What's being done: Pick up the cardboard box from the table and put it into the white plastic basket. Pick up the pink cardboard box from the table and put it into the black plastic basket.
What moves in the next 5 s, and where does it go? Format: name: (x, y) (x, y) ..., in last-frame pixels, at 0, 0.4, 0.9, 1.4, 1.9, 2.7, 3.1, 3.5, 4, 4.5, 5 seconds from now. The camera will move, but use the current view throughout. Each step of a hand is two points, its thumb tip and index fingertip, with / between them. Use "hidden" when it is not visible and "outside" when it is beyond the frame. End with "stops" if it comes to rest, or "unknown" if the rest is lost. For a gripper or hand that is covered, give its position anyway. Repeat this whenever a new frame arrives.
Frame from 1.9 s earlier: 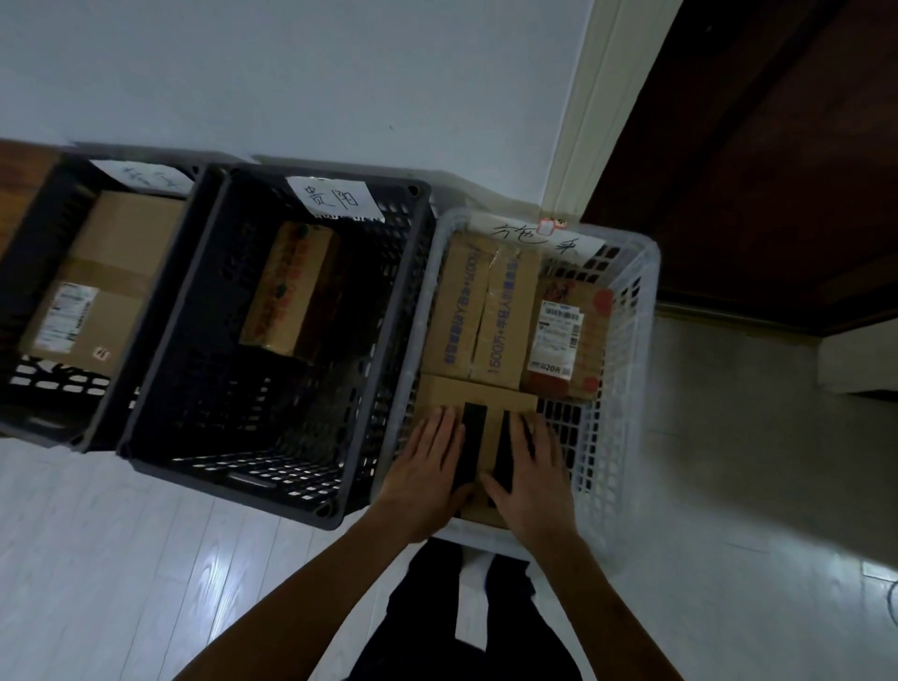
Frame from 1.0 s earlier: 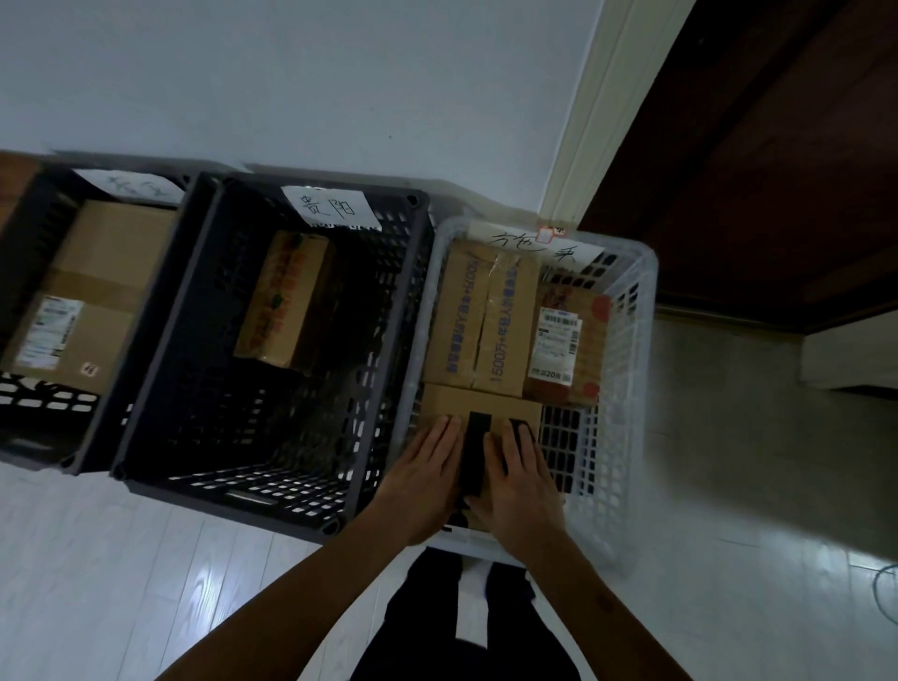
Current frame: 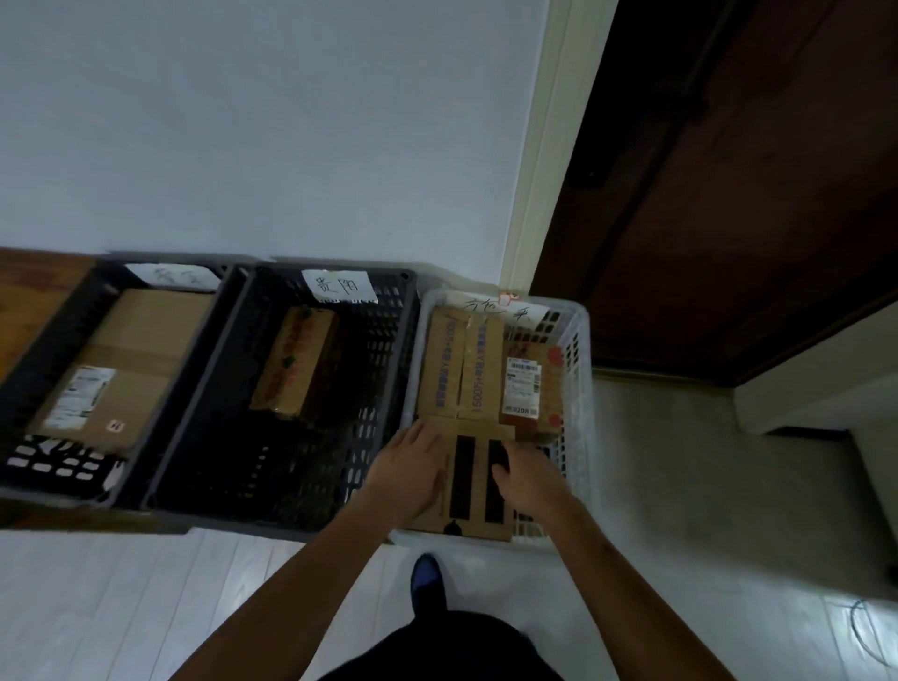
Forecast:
left hand: (440, 461)/(448, 429) (434, 421)/(416, 363) outside unknown
right hand: (492, 461)/(498, 442) (531, 420)/(536, 426) outside unknown

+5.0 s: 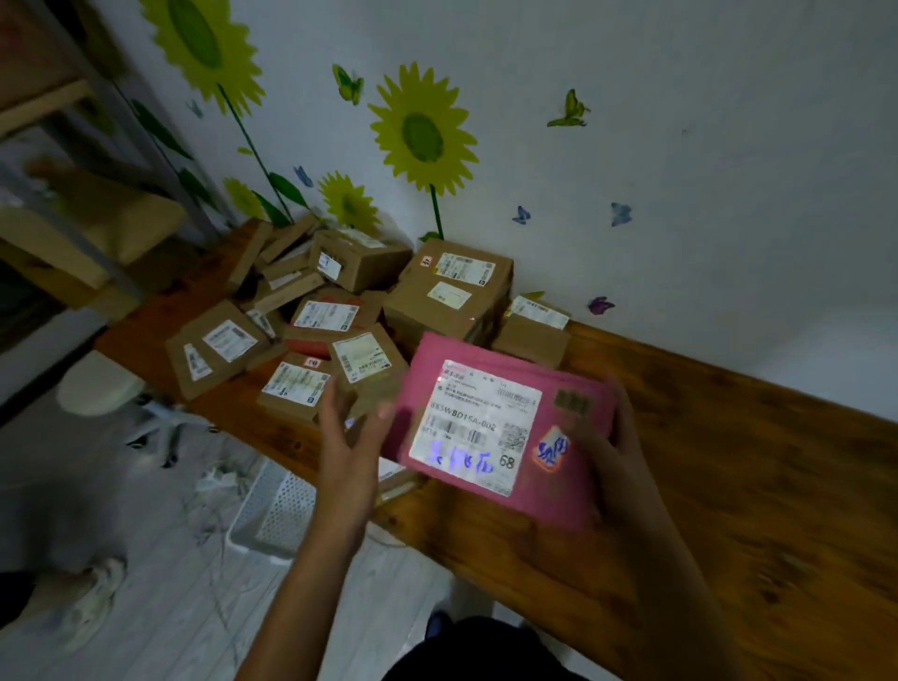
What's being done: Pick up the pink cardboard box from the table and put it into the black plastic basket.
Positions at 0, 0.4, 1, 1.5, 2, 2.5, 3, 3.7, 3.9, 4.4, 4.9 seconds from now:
pink cardboard box: (502, 428) (499, 449) (512, 454) (523, 457) (527, 455) (535, 456) (530, 463) (532, 468) stops
left hand: (395, 390)/(346, 358) (426, 393)/(405, 363) (442, 404)/(423, 372) (453, 405)/(435, 371) (462, 409)/(437, 366) (468, 418)/(444, 367) (467, 429)/(436, 376) (468, 444)/(433, 384) (467, 451)/(431, 388) (469, 466)/(433, 395) (476, 474)/(439, 396)
right hand: (559, 425)/(589, 372) (576, 430)/(591, 355) (584, 433)/(608, 363) (609, 433)/(621, 369) (612, 431)/(630, 368) (614, 432)/(635, 373) (611, 439)/(633, 383) (612, 450)/(632, 386) (632, 450)/(632, 388) (616, 452)/(635, 397) (624, 457)/(627, 396)

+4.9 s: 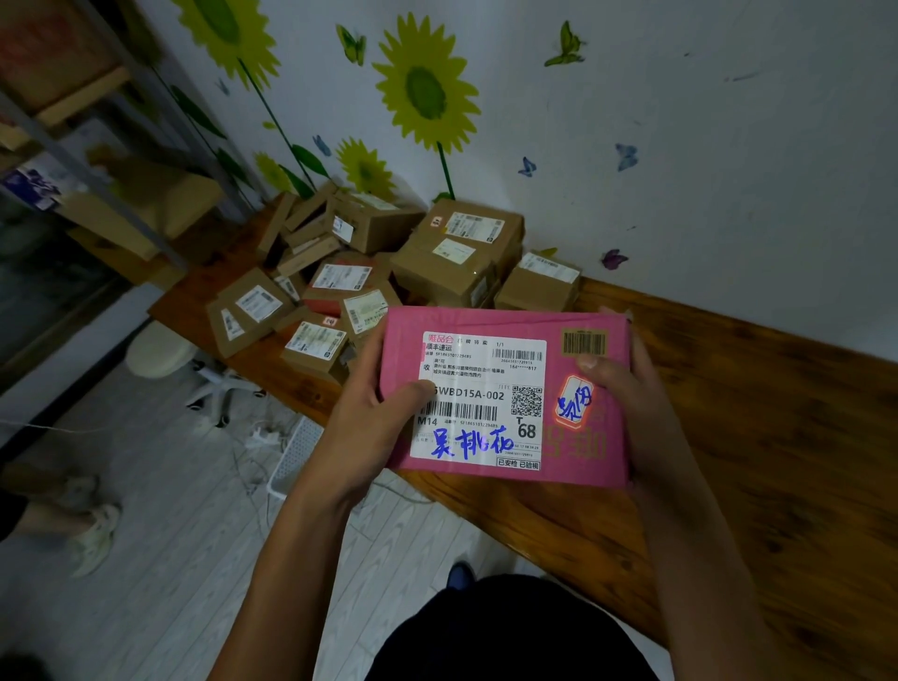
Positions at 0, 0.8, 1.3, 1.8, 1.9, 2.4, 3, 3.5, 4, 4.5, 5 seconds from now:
pink cardboard box: (505, 396) (514, 386) (503, 387) (499, 380) (498, 376) (635, 429) hidden hidden hidden hidden hidden
left hand: (432, 383)/(403, 316) (451, 412)/(411, 311) (419, 364)/(398, 313) (413, 347)/(403, 320) (410, 343)/(403, 321) (567, 368)/(570, 341) unknown
right hand: (566, 364)/(585, 315) (584, 357)/(592, 313) (568, 367)/(593, 315) (570, 359)/(593, 317) (578, 359)/(594, 322) (749, 465)/(754, 478) unknown

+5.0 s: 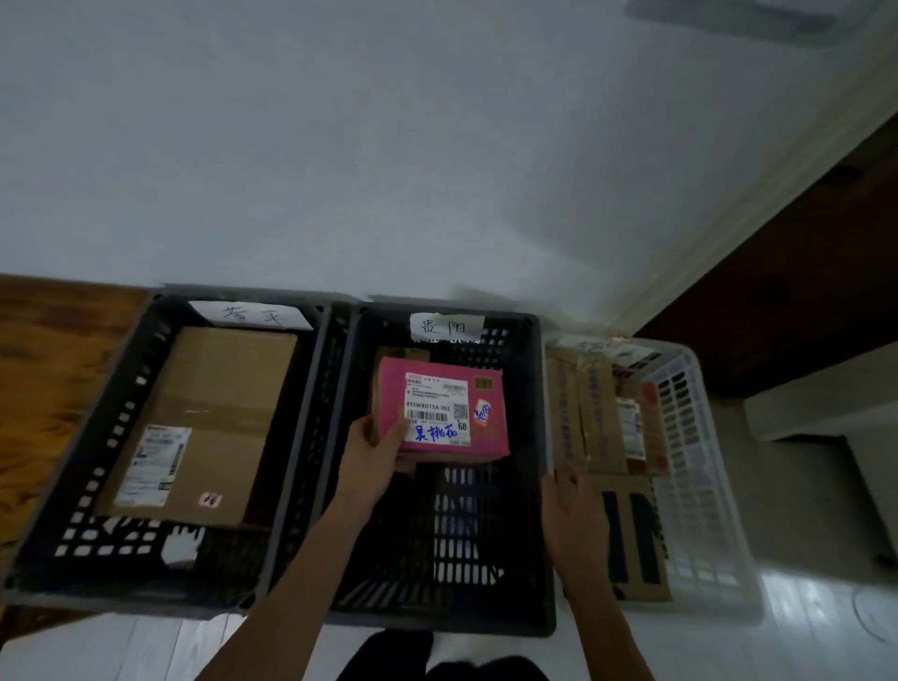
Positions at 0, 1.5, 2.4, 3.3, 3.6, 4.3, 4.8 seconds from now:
pink cardboard box: (442, 410) (474, 384) (475, 372) (468, 376) (461, 383) (446, 441) (465, 399)
left hand: (409, 415)/(382, 418) (470, 414)/(440, 351) (479, 409)/(486, 348) (475, 413)/(475, 352) (459, 422)/(469, 357) (450, 487)/(457, 410) (452, 447)/(466, 368)
right hand: (543, 474)/(555, 467) (511, 522)/(535, 462) (514, 498)/(539, 447) (491, 395)/(489, 404) (494, 399)/(498, 417) (486, 438)/(500, 438) (487, 417)/(514, 398)

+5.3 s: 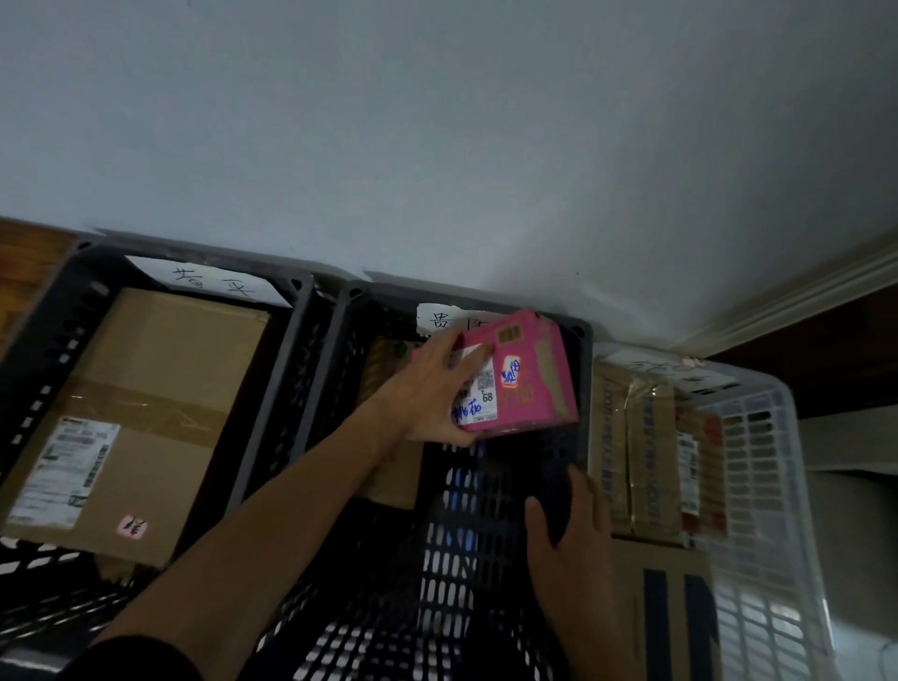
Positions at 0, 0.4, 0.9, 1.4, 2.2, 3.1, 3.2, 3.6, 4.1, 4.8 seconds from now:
pink cardboard box: (498, 376) (483, 394) (489, 405) (486, 411) (483, 413) (481, 402) stops
left hand: (480, 441)/(484, 344) (470, 444)/(497, 358) (480, 455)/(514, 373) (482, 450)/(496, 382) (457, 444)/(462, 392) (443, 438)/(457, 396) (442, 437)/(455, 396) (441, 438)/(451, 409) (447, 442)/(452, 399) (455, 444)/(461, 402)
right hand: (533, 500)/(571, 464) (513, 518)/(542, 485) (509, 522)/(540, 490) (487, 501)/(497, 475) (486, 466)/(501, 417) (487, 446)/(488, 401) (487, 447)/(487, 401) (487, 447)/(502, 414) (474, 450)/(497, 400) (479, 450)/(494, 402)

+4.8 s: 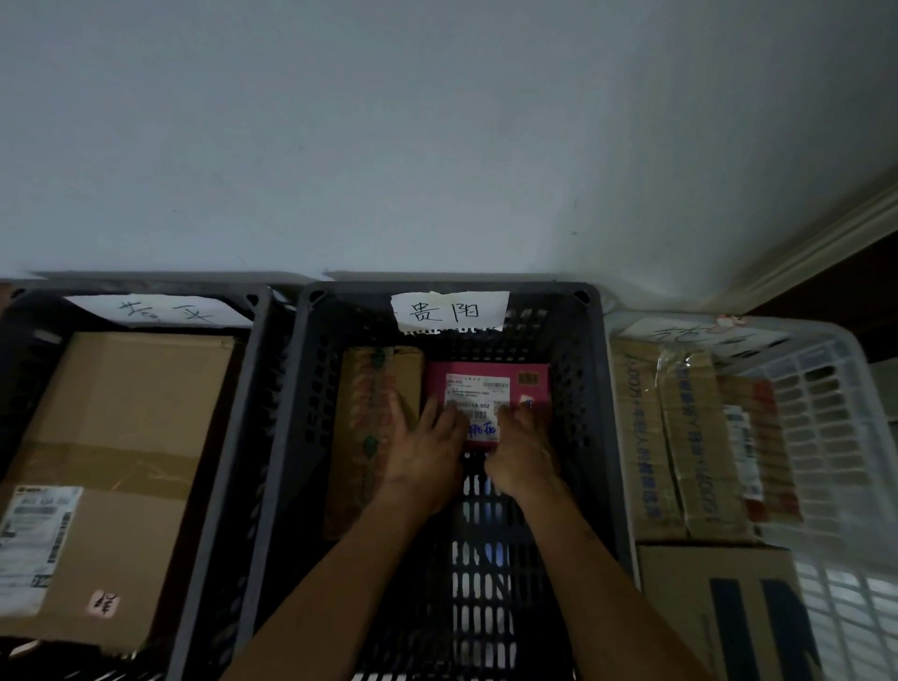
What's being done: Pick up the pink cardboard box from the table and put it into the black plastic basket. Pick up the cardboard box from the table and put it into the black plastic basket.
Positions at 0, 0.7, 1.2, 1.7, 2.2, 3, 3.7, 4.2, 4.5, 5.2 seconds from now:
pink cardboard box: (487, 404) (493, 423) (493, 423) hidden hidden hidden hidden hidden hidden hidden
left hand: (464, 453)/(465, 403) (434, 426)/(427, 354) unknown
right hand: (493, 455)/(503, 397) (520, 405)/(538, 347) unknown

